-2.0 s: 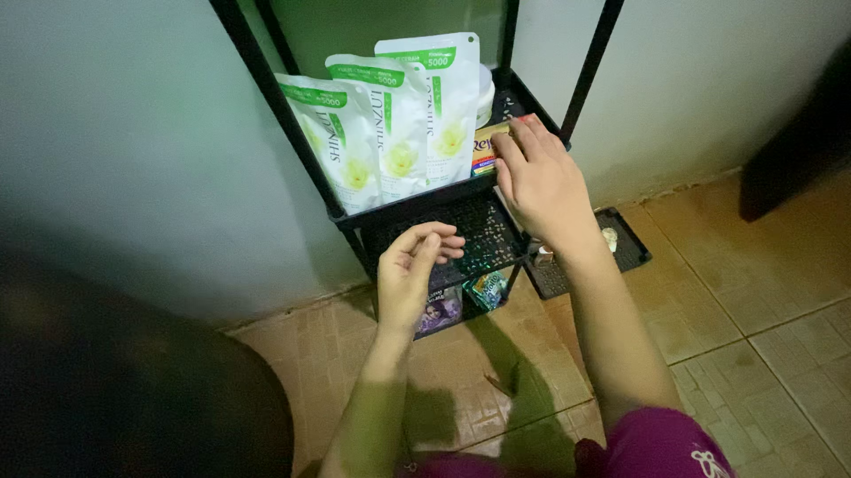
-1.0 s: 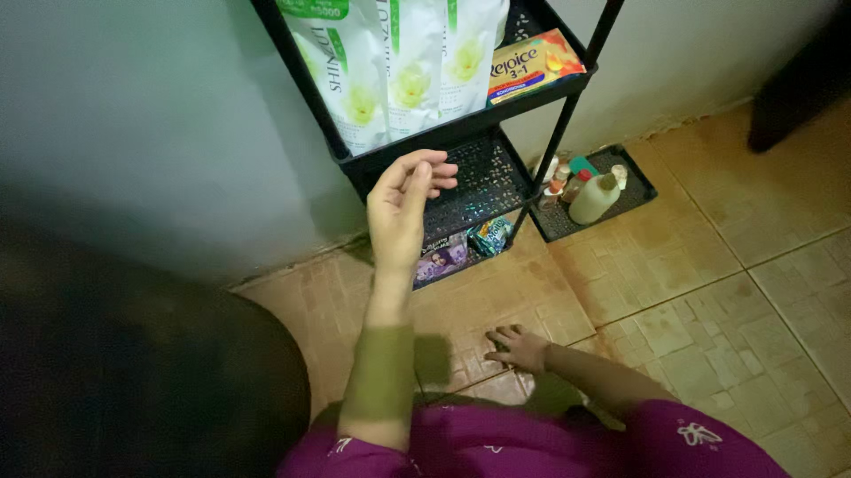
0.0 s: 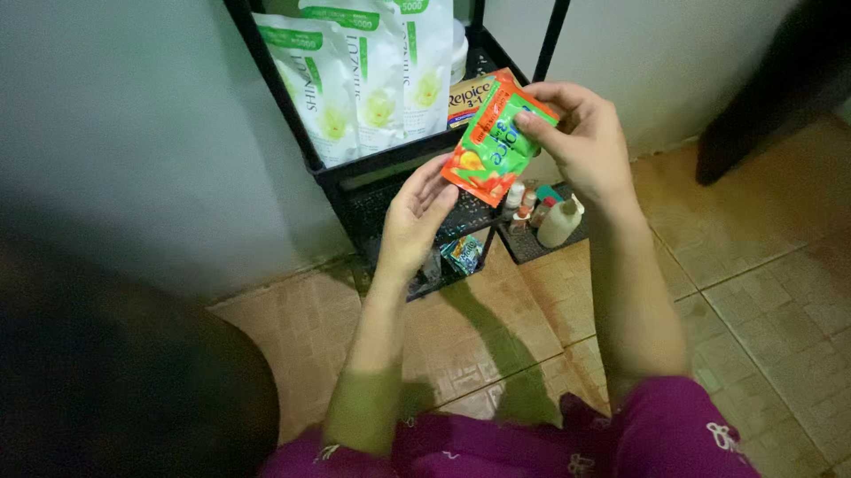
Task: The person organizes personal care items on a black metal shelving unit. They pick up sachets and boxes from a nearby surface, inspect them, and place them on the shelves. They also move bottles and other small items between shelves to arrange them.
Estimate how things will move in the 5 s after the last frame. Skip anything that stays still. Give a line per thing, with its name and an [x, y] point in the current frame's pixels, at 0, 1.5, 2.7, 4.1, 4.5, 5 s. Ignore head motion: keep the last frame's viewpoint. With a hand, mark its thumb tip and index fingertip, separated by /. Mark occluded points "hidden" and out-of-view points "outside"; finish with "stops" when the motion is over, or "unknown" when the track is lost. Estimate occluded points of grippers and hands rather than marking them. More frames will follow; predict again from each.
green and orange Rejoice sachet: [500, 139] [462, 165] [436, 182] [411, 185] [438, 175] [466, 180]
left hand: [454, 188]/[453, 155] [459, 189]/[447, 169] [448, 184]/[436, 163] [422, 180]/[414, 169] [424, 175]/[434, 162] [442, 184]/[455, 170]
right hand: [519, 116]/[519, 95] [482, 151]/[483, 131] [486, 165]/[476, 146] [461, 182]/[451, 168] [477, 158]/[472, 151] [491, 153]/[487, 149]

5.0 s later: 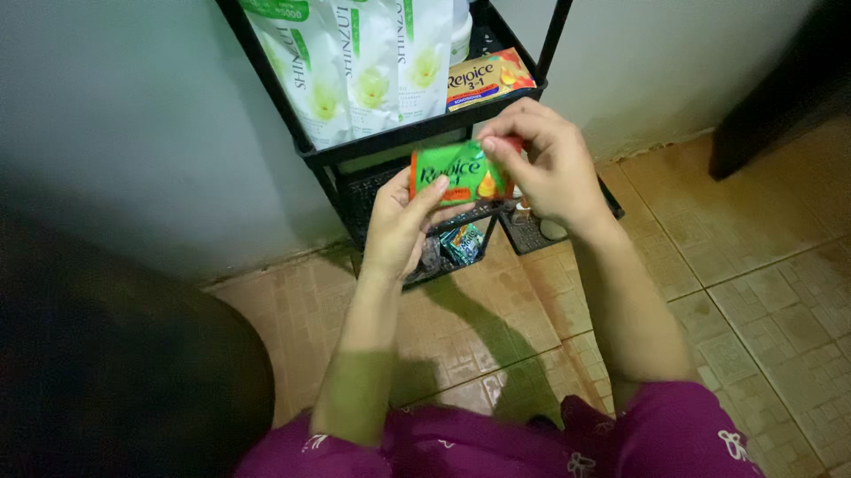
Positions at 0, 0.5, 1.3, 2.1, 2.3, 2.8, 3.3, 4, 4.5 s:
green and orange Rejoice sachet: [461, 171] [441, 145] [534, 29] [490, 75] [488, 75] [482, 75] [485, 71] [484, 75] [462, 97]
left hand: [437, 175]/[451, 161] [399, 158]/[428, 143] [416, 172]/[425, 132] [415, 175]/[428, 142] [416, 177]/[431, 145] [418, 179]/[434, 150] [413, 178]/[430, 148] [411, 178]/[430, 150] [388, 172]/[397, 144]
right hand: [488, 144]/[484, 140] [483, 145]/[484, 117] [563, 46]/[581, 15] [518, 70]/[532, 56] [519, 73]/[527, 61] [510, 77]/[521, 75] [476, 109]/[480, 81] [468, 114]/[474, 84] [471, 102]/[478, 68]

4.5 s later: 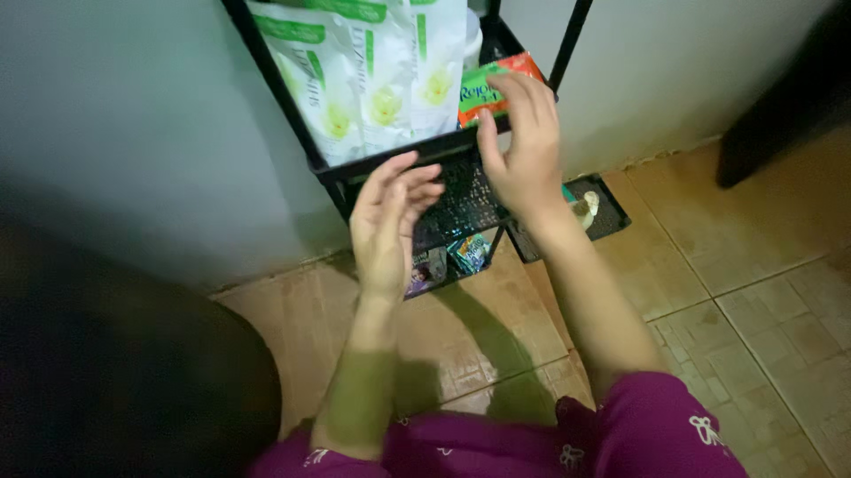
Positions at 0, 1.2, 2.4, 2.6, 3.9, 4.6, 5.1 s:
white and green Shinzui pouch: [436, 61] [431, 79] [313, 71] [313, 71] [313, 71] [394, 78] [431, 72]
left hand: [402, 181]/[411, 154] [400, 194]/[326, 139] [405, 193]/[334, 138] [405, 191]/[333, 138] [400, 194]/[330, 141] [394, 194]/[324, 143] [400, 193]/[334, 143]
right hand: [485, 113]/[494, 79] [446, 40]/[451, 17] [375, 27]/[369, 46] [390, 40]/[394, 25] [489, 45]/[488, 48] [491, 15]/[466, 28] [509, 34]/[474, 45]

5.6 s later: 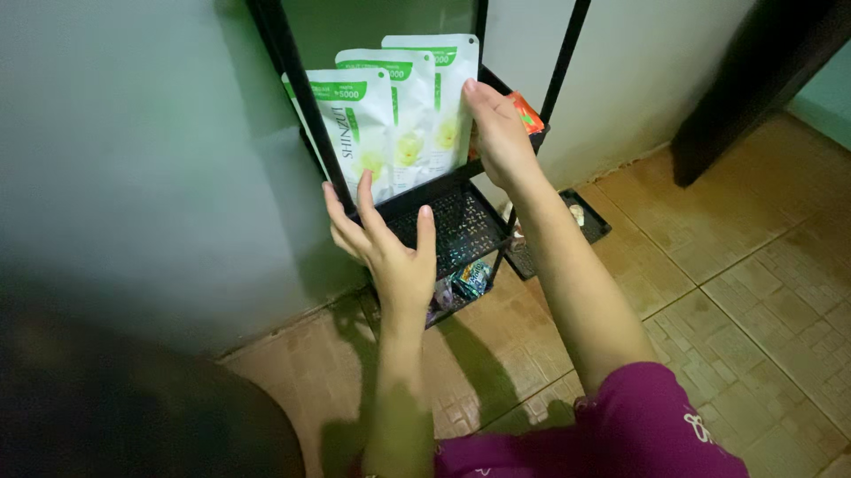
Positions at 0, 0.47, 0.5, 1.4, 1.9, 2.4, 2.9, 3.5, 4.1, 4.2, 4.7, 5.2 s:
pale pump bottle: [573, 218] [573, 218] [573, 218] [573, 218] [573, 218] [573, 218] [573, 218] [573, 218] [573, 218] [582, 219] [608, 203] [687, 225]
left hand: [427, 210]/[367, 175] [427, 210]/[364, 176] [426, 210]/[363, 176] [426, 201]/[366, 173] [426, 204]/[362, 172] [427, 204]/[366, 172] [426, 205]/[367, 178] [526, 238]/[495, 198] [517, 266]/[482, 223] [508, 266]/[474, 222] [503, 256]/[473, 212] [561, 284]/[523, 206]
right hand: [472, 85]/[446, 90] [467, 106]/[454, 99] [467, 112]/[458, 100] [474, 159]/[479, 124] [464, 168]/[461, 131] [463, 165]/[460, 128] [460, 167]/[458, 127] [552, 192]/[547, 193] [569, 207]/[577, 186] [568, 214]/[574, 193] [572, 180]/[576, 164] [590, 170]/[604, 150]

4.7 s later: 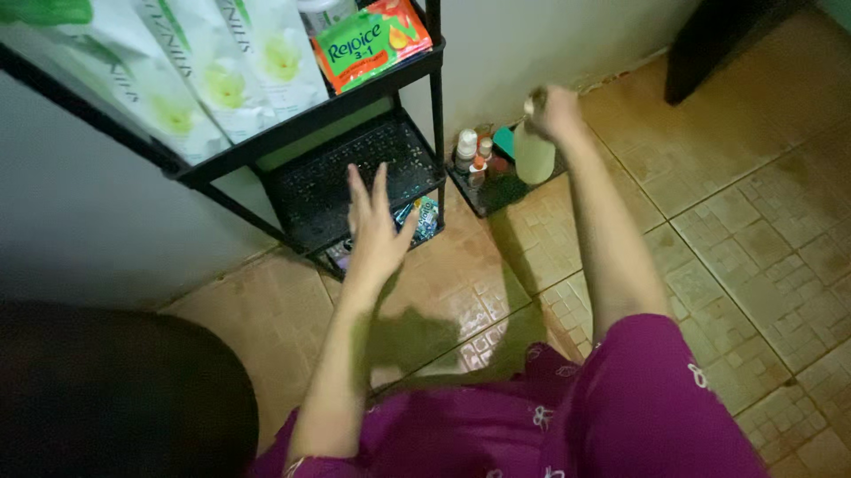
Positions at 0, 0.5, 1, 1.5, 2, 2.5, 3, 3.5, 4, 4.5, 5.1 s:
pale pump bottle: [535, 149] [466, 191] [396, 192] [384, 194] [350, 199] [316, 189] [316, 192] [311, 201] [310, 198] [307, 200] [278, 200]
left hand: [417, 211]/[379, 163] [473, 243]/[425, 157] [449, 210]/[385, 158] [435, 213]/[375, 157] [425, 212]/[343, 200] [418, 264]/[367, 230] [408, 267]/[365, 235] [401, 268]/[365, 238] [401, 264]/[370, 236] [406, 269]/[370, 240] [404, 253]/[356, 213]
right hand: [525, 115]/[532, 96] [484, 115]/[504, 89] [419, 106]/[424, 123] [400, 182]/[408, 148] [364, 180]/[364, 149] [316, 166]/[321, 140] [329, 190]/[333, 152] [326, 208]/[335, 172] [329, 206]/[326, 173] [326, 206]/[323, 173] [442, 232]/[426, 217]

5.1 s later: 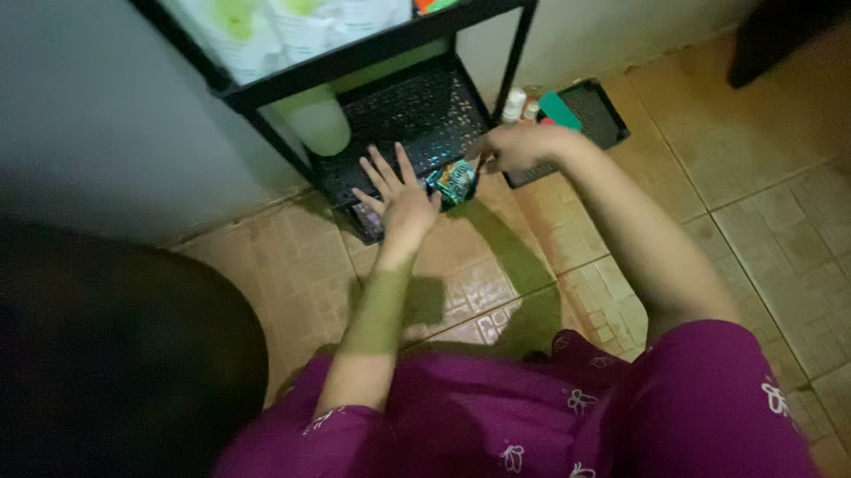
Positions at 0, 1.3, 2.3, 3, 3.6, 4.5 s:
small green bottle with white cap: [513, 106] hidden [507, 128] [452, 164] [416, 137] [428, 129]
left hand: [440, 195]/[393, 144] [448, 187]/[419, 138] [439, 208]/[403, 155] [423, 209]/[398, 166] [425, 213]/[405, 172] [422, 211]/[405, 171]
right hand: [485, 175]/[468, 158] [499, 118]/[501, 80] [508, 104]/[508, 77] [463, 132]/[454, 100] [418, 107]/[419, 69] [433, 141]/[427, 79]

